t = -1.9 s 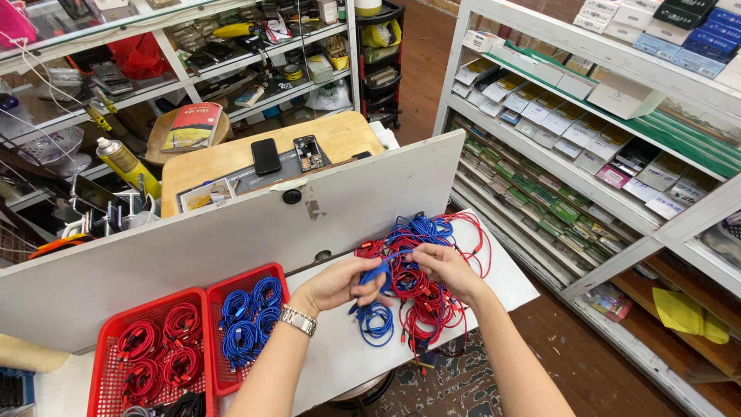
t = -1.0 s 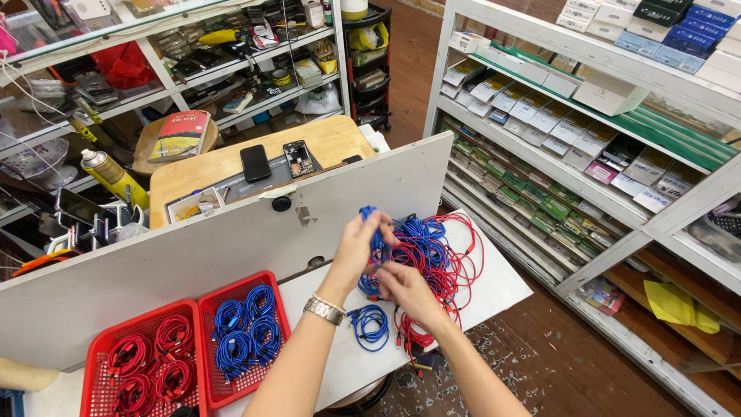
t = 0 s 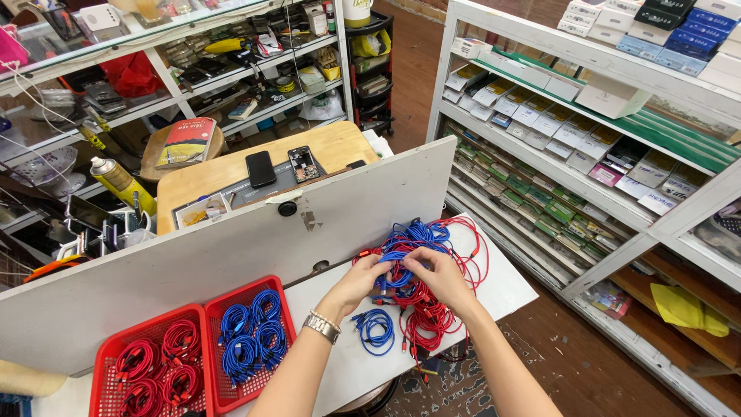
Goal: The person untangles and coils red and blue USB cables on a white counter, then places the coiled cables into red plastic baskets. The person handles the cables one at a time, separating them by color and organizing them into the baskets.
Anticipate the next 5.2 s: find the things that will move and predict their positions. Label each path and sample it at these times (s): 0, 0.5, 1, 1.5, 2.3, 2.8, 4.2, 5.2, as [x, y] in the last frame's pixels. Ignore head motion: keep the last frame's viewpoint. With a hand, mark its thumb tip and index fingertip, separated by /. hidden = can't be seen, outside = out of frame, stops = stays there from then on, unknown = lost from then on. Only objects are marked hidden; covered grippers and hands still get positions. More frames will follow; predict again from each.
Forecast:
blue USB cable: [394, 269] [392, 259] [370, 275] [305, 306] [240, 327] [233, 322] stops
tangle of red and blue cables: [428, 272] [428, 272] [428, 272] [428, 272] [428, 272] [428, 272] [403, 247] [383, 271]
left hand: [391, 262]/[393, 267] [386, 259]/[385, 260] [363, 268]/[366, 265] [286, 314]/[283, 299] [251, 353]/[242, 334] [299, 282]/[301, 280] [345, 252]/[344, 241] [389, 235]/[390, 224]
right hand: [407, 260]/[405, 259] [399, 261]/[401, 250] [395, 261]/[384, 261] [319, 298]/[315, 292] [247, 319]/[248, 311] [307, 275]/[308, 268] [383, 241]/[375, 242] [373, 206]/[364, 221]

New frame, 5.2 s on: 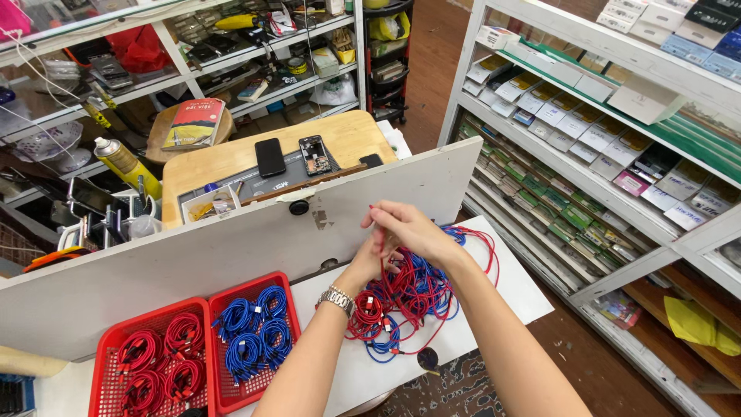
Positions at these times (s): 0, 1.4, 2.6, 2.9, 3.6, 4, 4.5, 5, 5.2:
red USB cable: [380, 236] [290, 287] [360, 218] [422, 212] [384, 253] [398, 244] [390, 228] [391, 255] [389, 249]
left hand: [398, 241]/[400, 228] [208, 272]/[244, 271] [330, 259]/[337, 264] [336, 243]/[314, 239] [327, 244]/[334, 248] [361, 249]/[363, 259] [361, 244]/[364, 257] [369, 261]/[377, 272] [380, 258]/[384, 272]
right hand: [383, 213]/[373, 228] [437, 237]/[433, 247] [425, 200]/[426, 217] [440, 204]/[431, 220] [446, 254]/[454, 263] [446, 242]/[438, 243] [426, 225]/[419, 229] [418, 244]/[414, 235] [407, 244]/[402, 246]

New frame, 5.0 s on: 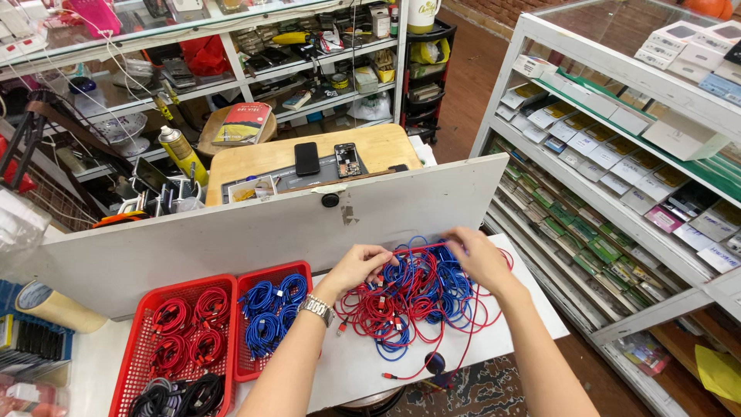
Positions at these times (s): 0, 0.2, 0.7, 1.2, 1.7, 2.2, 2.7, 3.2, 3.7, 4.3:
red USB cable: [417, 249] [416, 244] [390, 238] [408, 248] [403, 267] [401, 258] [379, 232] [395, 219] [399, 258] [385, 274]
left hand: [396, 252]/[402, 263] [406, 251]/[408, 265] [389, 216]/[401, 222] [403, 234]/[413, 248] [402, 253]/[410, 277] [398, 244]/[395, 268] [404, 227]/[401, 239] [396, 208]/[409, 219] [390, 242]/[395, 259] [388, 264]/[388, 277]
right hand: [444, 240]/[441, 233] [433, 240]/[428, 242] [378, 295]/[370, 311] [424, 238]/[417, 243] [424, 241]/[418, 249] [422, 254]/[413, 264] [398, 281]/[389, 288] [402, 268]/[390, 274] [426, 253]/[417, 255] [394, 272]/[399, 258]

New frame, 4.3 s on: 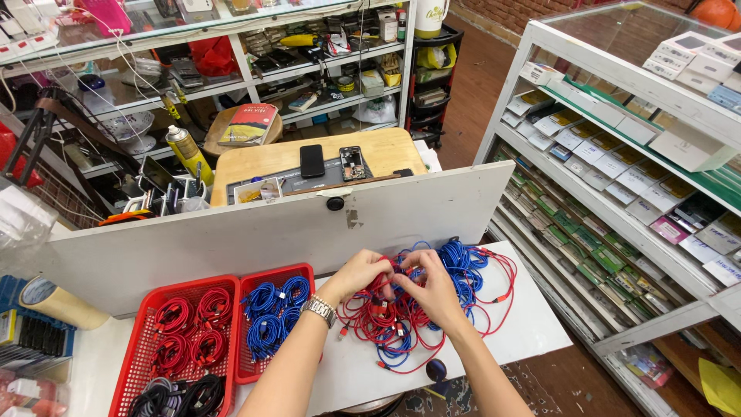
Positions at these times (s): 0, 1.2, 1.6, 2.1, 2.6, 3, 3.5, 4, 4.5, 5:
red USB cable: [387, 278] [396, 274] [399, 277] [376, 271] [273, 294] [182, 343] [180, 342] [169, 351] stops
blue USB cable: hidden hidden hidden hidden hidden hidden hidden hidden [436, 216] [403, 270]
left hand: [389, 268]/[390, 281] [394, 274]/[397, 266] [393, 273]/[399, 267] [371, 270]/[368, 259] [253, 298]/[253, 292] [147, 357]/[146, 350] [172, 342]/[174, 338] [318, 267]/[322, 266] [400, 291]/[395, 269] [393, 283]/[389, 281]
right hand: [395, 276]/[401, 262] [400, 272]/[404, 267] [422, 264]/[406, 273] [393, 268]/[389, 263] [289, 285]/[287, 281] [188, 330]/[188, 324] [187, 332]/[190, 321] [374, 254]/[381, 247] [454, 213]/[442, 206] [486, 266]/[507, 248]

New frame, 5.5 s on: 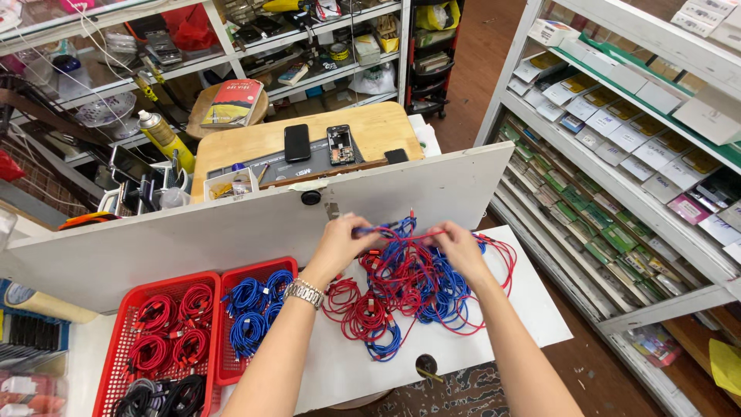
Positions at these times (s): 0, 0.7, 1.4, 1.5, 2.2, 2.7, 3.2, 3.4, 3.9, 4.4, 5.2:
blue USB cable: [388, 233] [362, 206] [436, 195] [433, 199] [403, 189] [362, 218] [390, 250] [407, 265] [371, 237] [379, 252] [390, 289]
tangle of red and blue cables: [408, 276] [407, 311] stops
left hand: [377, 235]/[370, 229] [341, 216]/[341, 201] [333, 260]/[334, 259] [353, 265]/[344, 258] [355, 231]/[365, 230] [356, 190]/[384, 205] [357, 228]/[361, 243] [403, 263]/[400, 277] [335, 258]/[348, 275] [357, 259]/[365, 275] [392, 286]/[392, 310]
right hand: [435, 230]/[430, 235] [391, 228]/[391, 235] [483, 181]/[470, 198] [467, 188]/[454, 203] [437, 259]/[438, 278] [405, 249]/[399, 249] [521, 325]/[525, 320] [425, 275]/[422, 247] [473, 235]/[465, 240] [421, 248]/[413, 257] [451, 257]/[440, 263]

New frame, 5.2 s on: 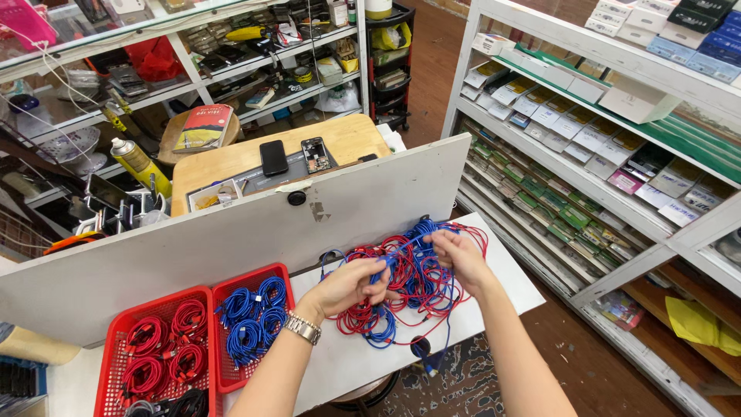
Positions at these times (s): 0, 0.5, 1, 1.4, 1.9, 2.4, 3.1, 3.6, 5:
blue USB cable: [383, 266] [395, 264] [365, 256] [385, 262] [363, 256] [395, 276] [387, 255] [396, 280] [386, 268]
left hand: [385, 259]/[387, 281] [394, 251]/[389, 284] [385, 250]/[378, 267] [367, 243]/[368, 263] [377, 252]/[371, 262] [386, 257]/[399, 260] [401, 254]/[402, 255] [410, 273]/[411, 283] [384, 270]/[388, 263]
right hand: [434, 234]/[425, 241] [430, 248]/[422, 255] [395, 290]/[388, 289] [423, 301]/[412, 307] [373, 302]/[367, 304] [415, 277]/[409, 273] [401, 279]/[403, 274] [392, 291]/[397, 259] [395, 278]/[396, 269]

